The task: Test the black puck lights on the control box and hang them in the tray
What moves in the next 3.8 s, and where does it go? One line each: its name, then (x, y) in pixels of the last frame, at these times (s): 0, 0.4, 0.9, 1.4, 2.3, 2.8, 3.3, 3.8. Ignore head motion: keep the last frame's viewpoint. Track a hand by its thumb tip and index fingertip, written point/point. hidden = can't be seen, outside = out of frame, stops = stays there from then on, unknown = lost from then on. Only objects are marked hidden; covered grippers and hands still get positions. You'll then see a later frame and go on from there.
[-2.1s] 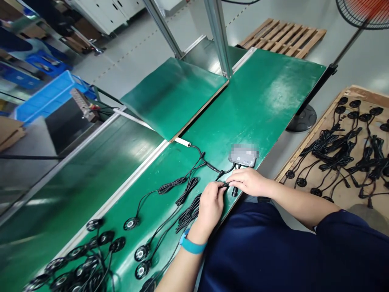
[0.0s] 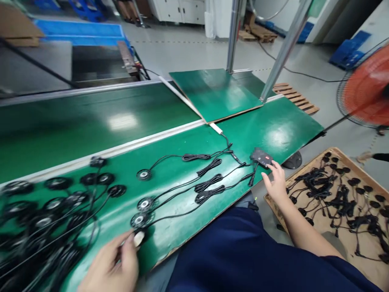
black puck light with cable: (134, 247) (136, 244) (147, 234) stops

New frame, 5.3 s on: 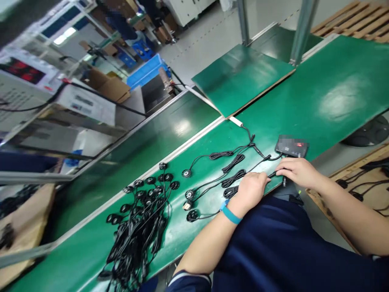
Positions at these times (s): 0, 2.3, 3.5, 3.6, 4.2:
black puck light with cable: (188, 205) hidden (197, 199) (197, 198) (193, 197)
small pale metal test piece: (187, 206) hidden (191, 202) (190, 202) (186, 197)
right hand: (280, 170)/(278, 173) (306, 167)/(308, 156) (306, 164)/(307, 155) stops

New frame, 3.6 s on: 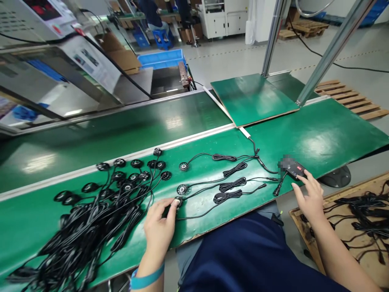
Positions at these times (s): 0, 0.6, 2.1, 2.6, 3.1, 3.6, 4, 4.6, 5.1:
black puck light with cable: (177, 201) (173, 199) (176, 202) (168, 204) stops
black puck light with cable: (182, 190) (182, 190) (182, 190) (182, 190) (189, 191) (199, 187) (189, 188) (192, 191) (183, 191)
small pale metal test piece: (176, 202) (175, 195) (184, 191) stops
left hand: (176, 203)/(174, 203) (173, 196)/(172, 195) (266, 186)/(260, 188) (263, 156)/(256, 154) (272, 179)/(273, 178) (273, 179)/(270, 180) (275, 178)/(269, 182) (204, 189)/(199, 176) (188, 193)/(183, 186)
right hand: (294, 185)/(296, 177) (293, 184)/(296, 176) (277, 184)/(272, 183) (278, 179)/(274, 178) (280, 178)/(274, 175) (281, 179)/(274, 176) (279, 180)/(274, 177) (296, 184)/(300, 177) (294, 184)/(297, 177)

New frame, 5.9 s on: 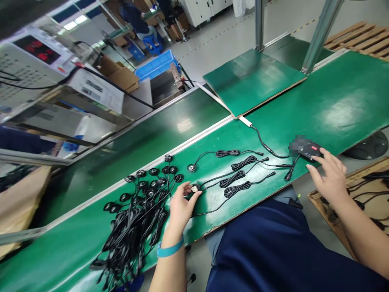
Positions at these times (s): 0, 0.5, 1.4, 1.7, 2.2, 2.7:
black puck light with cable: (195, 189) (191, 192) (195, 189) (195, 189) (195, 189) (206, 186)
black puck light with cable: (192, 168) (192, 168) (191, 170) (191, 170) (190, 169) (206, 164)
small pale metal test piece: (194, 189) (194, 186) (187, 169) (187, 168) (188, 169) (203, 167)
left hand: (199, 191)/(191, 185) (194, 187)/(192, 188) (187, 168)/(186, 169) (187, 168)/(186, 170) (187, 169)/(185, 170) (279, 171)/(277, 166)
right hand: (308, 165)/(311, 158) (310, 166)/(312, 159) (312, 166)/(315, 157) (301, 167)/(301, 158) (284, 165)/(282, 163) (285, 166)/(282, 165)

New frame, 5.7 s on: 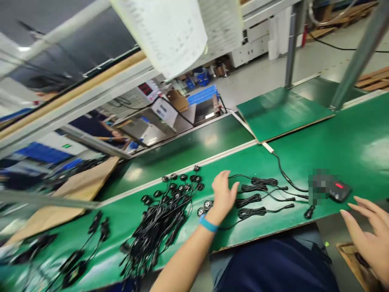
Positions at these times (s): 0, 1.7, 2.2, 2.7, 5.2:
black puck light with cable: (230, 178) (221, 181) (218, 180) (216, 183) hidden
small pale metal test piece: hidden (221, 179) hidden hidden (209, 179)
left hand: (237, 181)/(231, 171) (226, 183)/(223, 178) (224, 178)/(223, 180) (217, 179)/(217, 181) (210, 240)/(221, 224)

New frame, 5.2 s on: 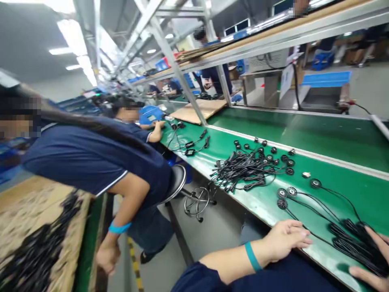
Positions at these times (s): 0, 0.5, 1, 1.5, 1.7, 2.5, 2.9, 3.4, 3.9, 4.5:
black puck light with cable: hidden hidden (351, 193) outside hidden hidden hidden hidden hidden hidden
black puck light with cable: hidden hidden (311, 195) outside outside hidden hidden hidden hidden hidden
black puck light with cable: hidden hidden (321, 195) outside outside hidden hidden hidden hidden hidden
black puck light with cable: hidden hidden (378, 187) outside hidden hidden hidden hidden hidden hidden
left hand: (308, 236)/(305, 227) (305, 223)/(308, 229) (331, 204)/(350, 225) outside unknown

